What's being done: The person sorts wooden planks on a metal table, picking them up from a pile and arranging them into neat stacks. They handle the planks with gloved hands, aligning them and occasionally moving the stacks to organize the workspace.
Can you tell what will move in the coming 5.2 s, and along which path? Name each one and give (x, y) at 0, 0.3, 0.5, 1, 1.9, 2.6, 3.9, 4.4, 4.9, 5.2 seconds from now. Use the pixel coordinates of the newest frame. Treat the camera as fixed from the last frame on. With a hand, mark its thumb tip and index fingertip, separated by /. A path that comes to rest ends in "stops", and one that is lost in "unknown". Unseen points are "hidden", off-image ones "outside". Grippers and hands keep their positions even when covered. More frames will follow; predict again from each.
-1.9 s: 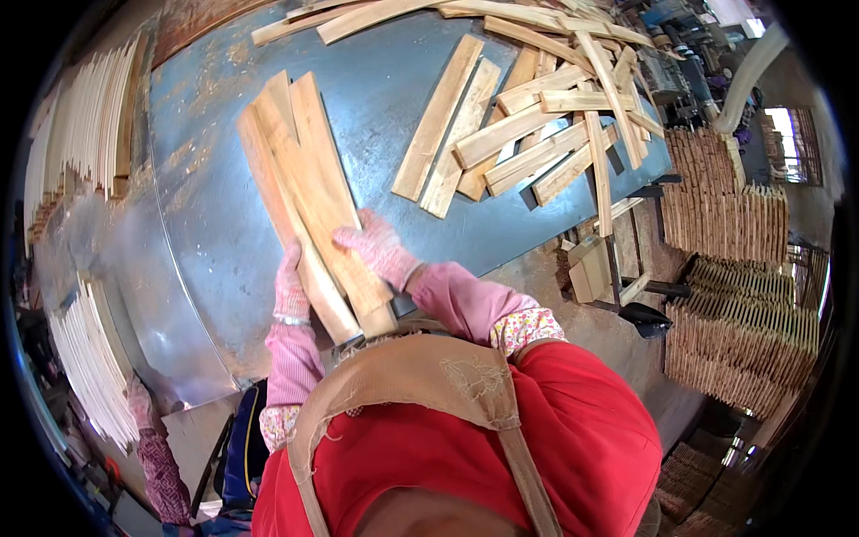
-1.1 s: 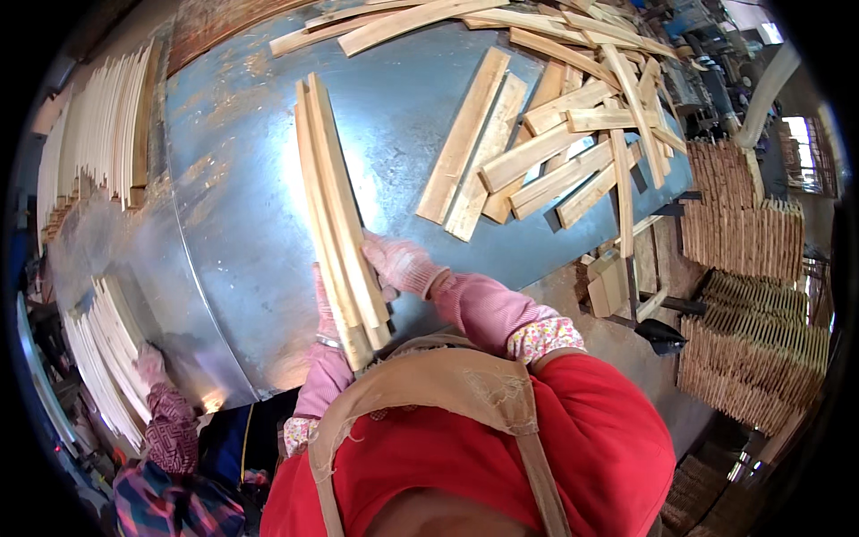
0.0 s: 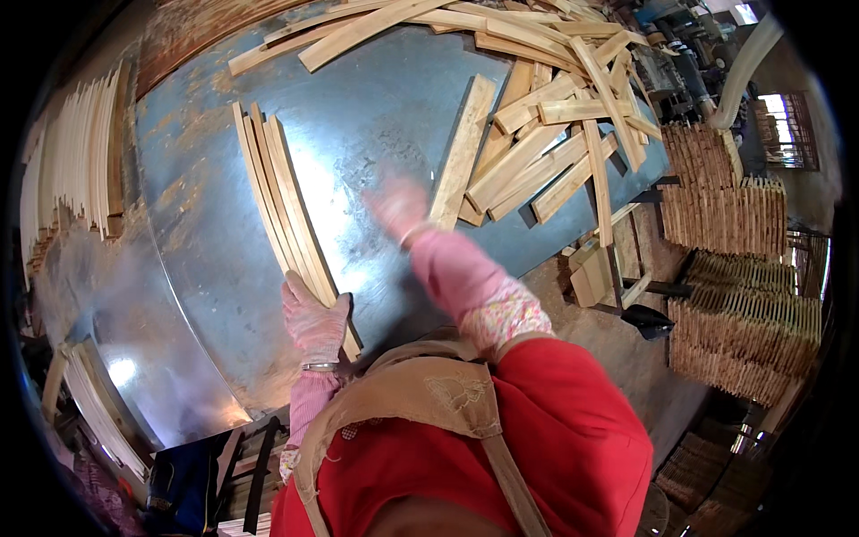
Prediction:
bundle of wooden planks: (285, 228) (293, 227) (294, 222) (291, 216) (289, 190) (275, 217) (186, 228) (120, 131) (101, 152) (101, 152)
pale knotty wooden plank: (462, 152) (446, 171) (323, 214) (315, 214) hidden hidden hidden hidden hidden hidden
brownish wooden plank: (497, 140) (497, 140) (497, 140) (488, 141) (302, 172) (290, 208) hidden hidden hidden hidden
short yellowish wooden plank: hidden hidden hidden (602, 118) (611, 115) (599, 163) (318, 191) (344, 172) (141, 244) (120, 215)
left hand: (342, 298)/(287, 274) (348, 299)/(292, 269) (355, 295)/(294, 270) (347, 294)/(295, 265) (327, 294)/(277, 268) (300, 289)/(249, 274) (204, 283)/(231, 257) (145, 151)/(119, 147) (143, 239)/(141, 263) (114, 220)/(121, 234)
right hand: (366, 192)/(387, 162) (441, 164)/(459, 144) (331, 234)/(335, 207) (463, 152)/(489, 151) (561, 106)/(595, 119) (591, 194)/(580, 180) (277, 244)/(286, 222) (360, 244)/(377, 198) (186, 245)/(167, 229) (159, 183)/(165, 172)

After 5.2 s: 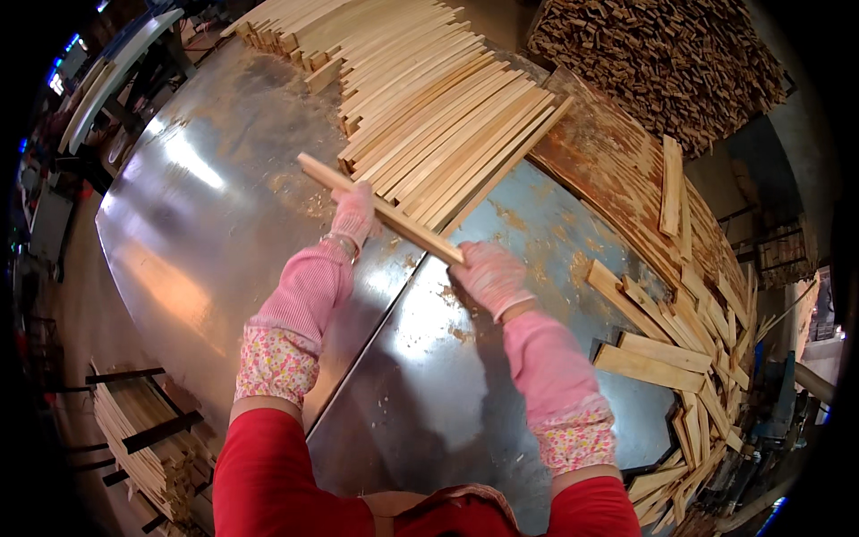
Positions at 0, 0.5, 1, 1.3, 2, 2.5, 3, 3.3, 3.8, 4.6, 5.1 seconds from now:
short yellowish wooden plank: (389, 215) (450, 157) (481, 348) (457, 419) (535, 458) (551, 454) hidden hidden hidden hidden hidden
narrow bundle of wooden planks: hidden hidden hidden hidden hidden hidden (532, 461) (524, 450) (532, 451) (535, 466) (541, 490)
light wooden plank: hidden hidden hidden hidden (610, 441) (535, 442) hidden hidden hidden hidden hidden
light wooden plank: hidden hidden hidden hidden (648, 430) (661, 418) (550, 460) hidden hidden hidden hidden
long pale wooden plank: hidden hidden hidden hidden (695, 395) (695, 395) (626, 442) (621, 448) (570, 478) hidden hidden
wide golden wooden plank: hidden hidden hidden hidden (728, 454) (728, 454) (728, 454) (728, 454) (655, 426) (621, 458) (554, 512)
left hand: (365, 185)/(348, 194) (436, 127)/(413, 144) (478, 375)/(472, 366) (439, 438)/(429, 417) (511, 461)/(498, 445) (519, 476)/(510, 448) (521, 490)/(508, 456) (506, 483)/(494, 455) (508, 490)/(498, 458) (511, 506)/(510, 471) (482, 473)/(500, 433)
right hand: (456, 265)/(467, 261) (505, 212)/(517, 210) (589, 361)/(610, 343) (578, 477)/(599, 467) (558, 482)/(577, 465) (625, 436)/(647, 423) (592, 449)/(583, 442) (589, 447)/(584, 441) (631, 441)/(654, 430) (617, 463)/(614, 443) (591, 464)/(598, 439)

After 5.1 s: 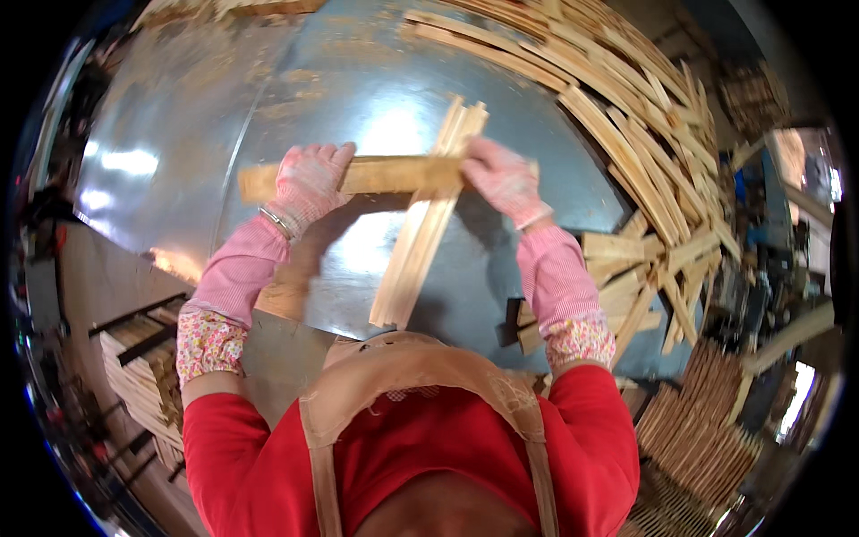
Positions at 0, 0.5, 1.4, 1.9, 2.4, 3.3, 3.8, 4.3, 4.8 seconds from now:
narrow bundle of wooden planks: (427, 215) (438, 217) (445, 210) (457, 194) (448, 202) (339, 158) (328, 166) (328, 172) (337, 172)
wide golden wooden plank: (387, 176) (271, 165) (195, 317) (331, 525) hidden hidden hidden hidden hidden
split wooden plank: hidden hidden hidden hidden hidden (435, 50) outside outside outside
thin pale wooden plank: hidden hidden hidden hidden hidden (603, 83) (603, 83) (603, 83) (545, 35)
left hand: (350, 200)/(347, 147) (286, 215)/(276, 203) (241, 319)/(246, 318) (333, 519)/(339, 505) (256, 477)/(257, 481) (348, 234)/(309, 199) (340, 243)/(304, 202) stops
right hand: (466, 165)/(468, 143) (481, 173)/(484, 159) (468, 198)/(462, 206) (489, 178)/(482, 188) (458, 212)/(466, 208) (487, 63)/(487, 45) (517, 1)/outside (575, 80)/(581, 51) (568, 59)/(576, 35)

